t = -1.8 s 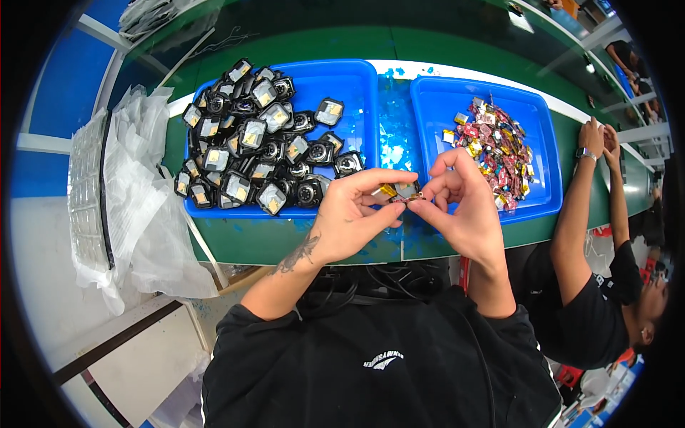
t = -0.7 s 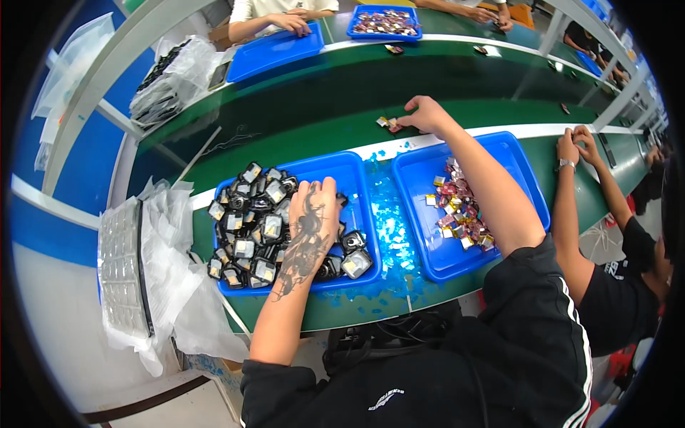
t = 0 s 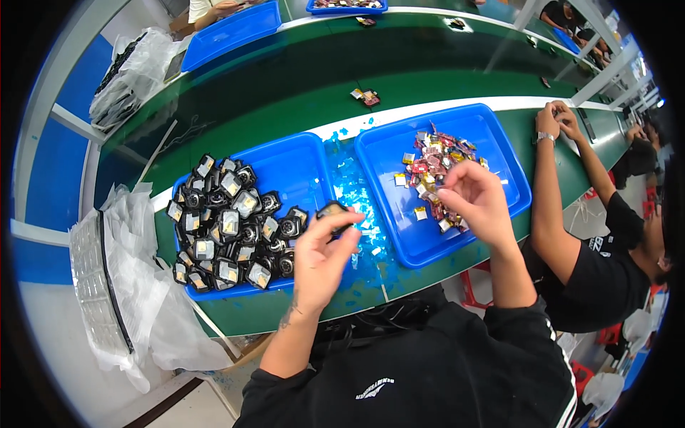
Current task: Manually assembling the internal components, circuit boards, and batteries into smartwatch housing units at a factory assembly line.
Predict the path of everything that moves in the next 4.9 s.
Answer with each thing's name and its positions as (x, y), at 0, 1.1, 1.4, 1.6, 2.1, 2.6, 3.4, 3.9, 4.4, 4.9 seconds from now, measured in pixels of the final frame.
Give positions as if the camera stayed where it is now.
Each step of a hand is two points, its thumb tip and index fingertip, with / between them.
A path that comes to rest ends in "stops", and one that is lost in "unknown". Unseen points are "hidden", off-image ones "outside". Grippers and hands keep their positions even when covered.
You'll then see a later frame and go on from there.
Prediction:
black smartwatch housing: (335, 217) (368, 222) (356, 221) (340, 219) (345, 220) (357, 219) (350, 222) (346, 232) (349, 241) (359, 248)
red circuit board with battery: (431, 196) (388, 245) (375, 243) (366, 237) (366, 249) (351, 253) (350, 252) (362, 245) (365, 252) (360, 247)
left hand: (357, 234)/(357, 211) (396, 256)/(390, 245) (383, 250)/(381, 239) (373, 242)/(370, 237) (359, 235)/(367, 212) (365, 239)/(361, 200) (358, 239)/(345, 196) (370, 248)/(372, 226) (368, 256)/(368, 242) (373, 259)/(381, 243)
right hand: (440, 195)/(444, 188) (405, 245)/(403, 238) (391, 238)/(392, 233) (391, 224)/(388, 209) (394, 242)/(392, 228) (372, 229)/(375, 221) (368, 250)/(380, 232) (394, 231)/(389, 222) (392, 238)/(395, 236) (384, 249)/(384, 228)

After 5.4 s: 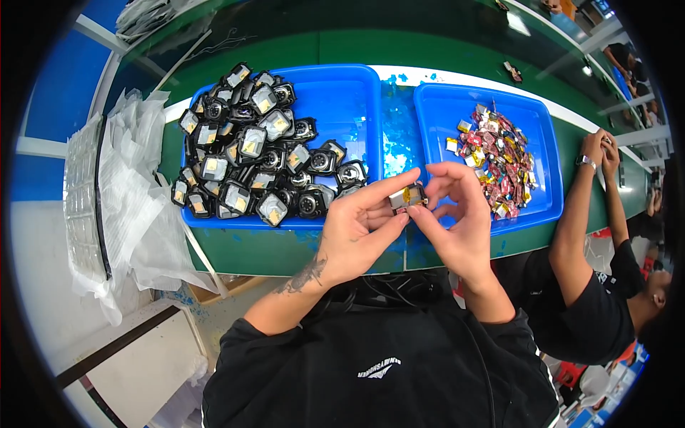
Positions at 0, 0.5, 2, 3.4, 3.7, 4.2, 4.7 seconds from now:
black smartwatch housing: (411, 197) (418, 42) (501, 54) stops
red circuit board with battery: (412, 201) (416, 40) (499, 52) stops
black smartwatch housing: hidden hidden (387, 180) (394, 187) (440, 183) (421, 191) (393, 180)
red circuit board with battery: hidden hidden hidden (489, 205) (469, 200) (444, 208) (416, 188)
left hand: (404, 219)/(412, 172) (329, 187)/(341, 149) (392, 189)/(387, 148) (408, 205)/(417, 190) (462, 226)/(458, 207) (440, 222)/(436, 210) (409, 205)/(411, 199)
right hand: (412, 207)/(427, 174) (411, 52)/(421, 40) (494, 187)/(498, 176) (462, 196)/(463, 188) (471, 199)/(466, 195) (453, 209)/(458, 202) (438, 183)/(440, 172)

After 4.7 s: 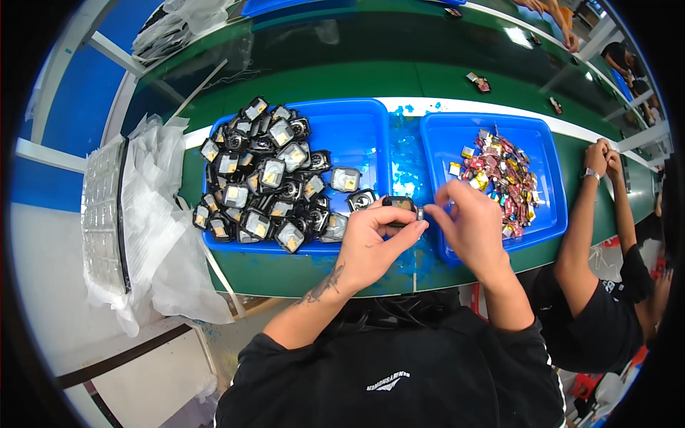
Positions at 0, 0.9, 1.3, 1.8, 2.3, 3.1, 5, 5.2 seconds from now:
black smartwatch housing: (399, 208) (396, 205) (379, 200) (390, 207) (397, 204) (403, 212) (391, 221) (384, 213)
red circuit board with battery: (421, 214) (426, 219) (411, 217) (409, 222) (398, 220) hidden (395, 232) (387, 224)
left hand: (414, 231)/(416, 225) (423, 232)/(423, 217) (407, 219)/(406, 212) (392, 217)/(390, 170) (398, 227)/(399, 184) (398, 233)/(402, 193) (399, 240)/(397, 193) (399, 230)/(383, 182)
right hand: (441, 209)/(442, 198) (438, 213)/(432, 205) (427, 205)/(422, 191) (418, 221)/(421, 209) (402, 219)/(405, 211) (408, 220)/(420, 211) (406, 228)/(415, 202) (404, 219)/(406, 193)

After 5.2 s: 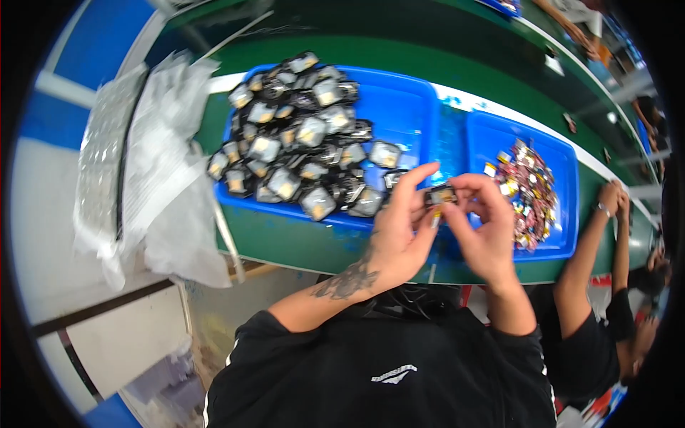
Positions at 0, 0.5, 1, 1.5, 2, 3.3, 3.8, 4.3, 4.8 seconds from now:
black smartwatch housing: (440, 196) (471, 74) (541, 92) stops
red circuit board with battery: (441, 208) (468, 73) (541, 90) stops
black smartwatch housing: (318, 202) (316, 208) (416, 195) (428, 229) (437, 213) (437, 186) (455, 203) (459, 194) (467, 200)
red circuit board with battery: hidden hidden hidden hidden (511, 207) (460, 204) (465, 229) (458, 217) (461, 226)
left hand: (438, 217)/(433, 166) (323, 233)/(321, 219) (412, 214)/(406, 201) (427, 228)/(432, 210) (437, 224)/(434, 181) (451, 211)/(454, 203) (459, 224)/(469, 221) (450, 204)/(453, 166) (454, 219)/(461, 183)
right hand: (444, 207)/(452, 182) (464, 76)/(475, 75) (406, 241)/(420, 218) (487, 220)/(490, 214) (510, 211)/(517, 201) (473, 210)/(473, 200) (464, 227)/(468, 216) (469, 215)/(470, 206) (470, 215)/(472, 208)

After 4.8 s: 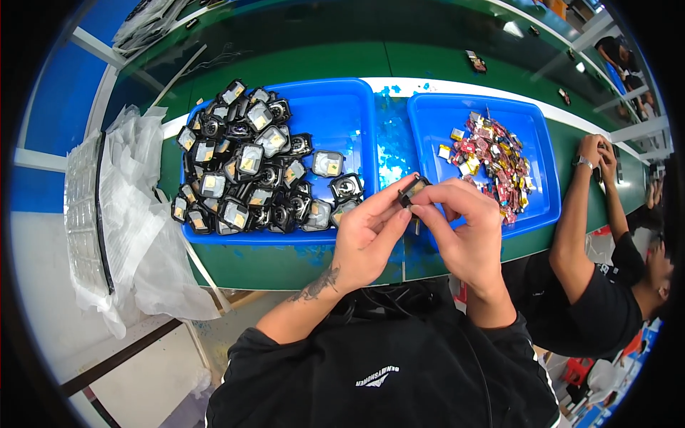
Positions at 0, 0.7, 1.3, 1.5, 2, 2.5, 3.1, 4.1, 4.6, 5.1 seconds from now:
black smartwatch housing: (415, 192) (423, 198) (428, 204) (424, 208) (432, 220) (410, 213) (415, 223) (399, 55) (415, 59) (467, 43)
red circuit board with battery: (416, 220) (440, 220) (459, 222) (455, 220) (446, 225) (417, 230) (422, 224) (395, 52) (411, 57) (469, 39)
left hand: (407, 214)/(409, 174) (402, 213)/(400, 170) (411, 228)/(426, 206) (406, 228)/(418, 211) (415, 230)/(425, 219) (416, 235)/(416, 198) (416, 228)/(421, 197) unknown
right hand: (423, 207)/(422, 200) (431, 212)/(447, 196) (446, 229)/(444, 214) (445, 219)/(446, 202) (438, 228)/(448, 198) (436, 221)/(449, 179) (435, 216)/(442, 171) (403, 60)/(410, 41) (423, 63)/(432, 49) (485, 152)/(487, 146)

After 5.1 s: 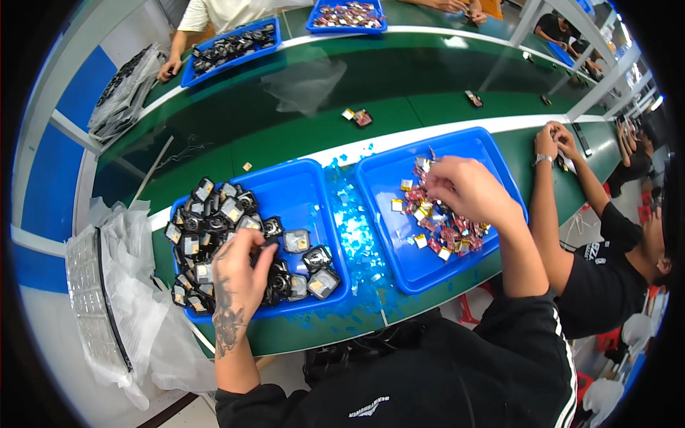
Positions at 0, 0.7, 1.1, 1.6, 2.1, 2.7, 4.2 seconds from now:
black smartwatch housing: (260, 253) (357, 260) (353, 264) (371, 257) (358, 254) (364, 265) (343, 263)
red circuit board with battery: hidden (438, 226) (436, 239) (410, 266) (396, 277) (390, 284) (403, 284)
left hand: (271, 251)/(260, 244) (365, 272)/(373, 260) (368, 279)/(374, 267) (399, 280)/(395, 263) (387, 274)/(385, 264) (389, 289)/(383, 281) (333, 266)/(332, 247)
right hand: (436, 194)/(437, 188) (430, 225)/(437, 218) (436, 228)/(435, 226) (422, 247)/(416, 248) (406, 276)/(402, 267) (392, 279)/(393, 270) (407, 274)/(403, 263)

